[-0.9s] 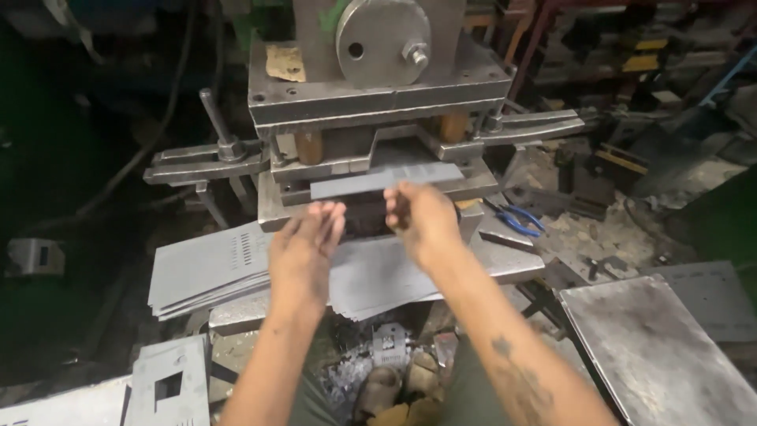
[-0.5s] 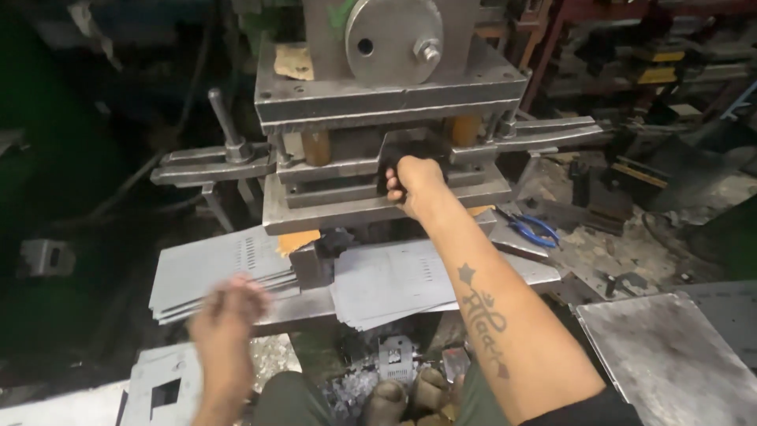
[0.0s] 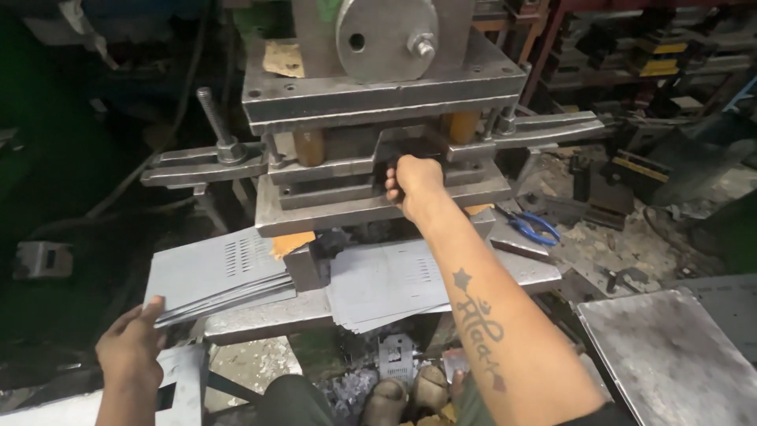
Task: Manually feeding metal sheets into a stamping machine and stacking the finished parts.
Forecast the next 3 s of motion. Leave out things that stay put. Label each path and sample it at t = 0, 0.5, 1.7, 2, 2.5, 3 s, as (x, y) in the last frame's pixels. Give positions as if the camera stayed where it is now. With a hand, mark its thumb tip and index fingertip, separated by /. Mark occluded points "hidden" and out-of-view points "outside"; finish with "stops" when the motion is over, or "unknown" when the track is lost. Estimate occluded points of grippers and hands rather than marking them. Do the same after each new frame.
grey slotted metal sheet: (407, 144) (408, 156) (391, 284) stops
grey slotted metal sheet: (218, 267) (214, 271) (402, 193) (411, 151) (418, 146) (414, 152)
left hand: (153, 300)/(148, 310) (142, 300)/(145, 315) (322, 208)/(334, 211) (345, 277)/(365, 279) (332, 376)/(343, 366) (330, 388)/(343, 378)
right hand: (405, 170)/(393, 169) (411, 174)/(399, 171) (420, 210)/(409, 205) (398, 176)/(385, 170) (412, 173)/(399, 170) (407, 174)/(398, 173)

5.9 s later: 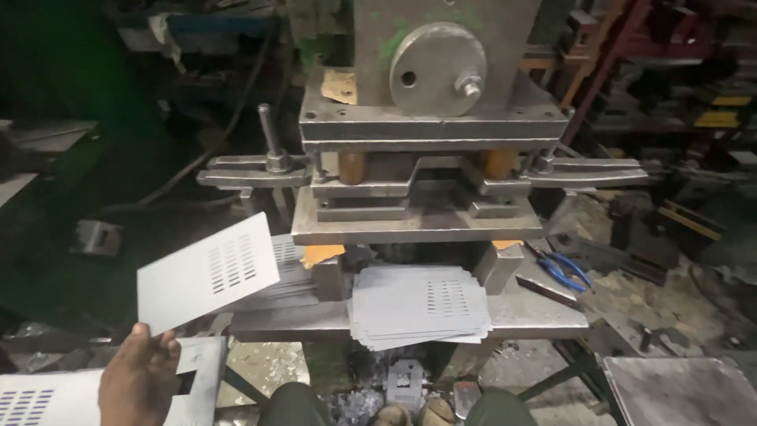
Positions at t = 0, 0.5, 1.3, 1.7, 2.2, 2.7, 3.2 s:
grey slotted metal sheet: (208, 273) (425, 225) (460, 177) stops
left hand: (135, 333)/(148, 331) (345, 247)/(358, 248) (326, 371)/(339, 370) (329, 389)/(330, 385) (331, 393)/(332, 382) (319, 387)/(322, 384) (327, 386)/(328, 384)

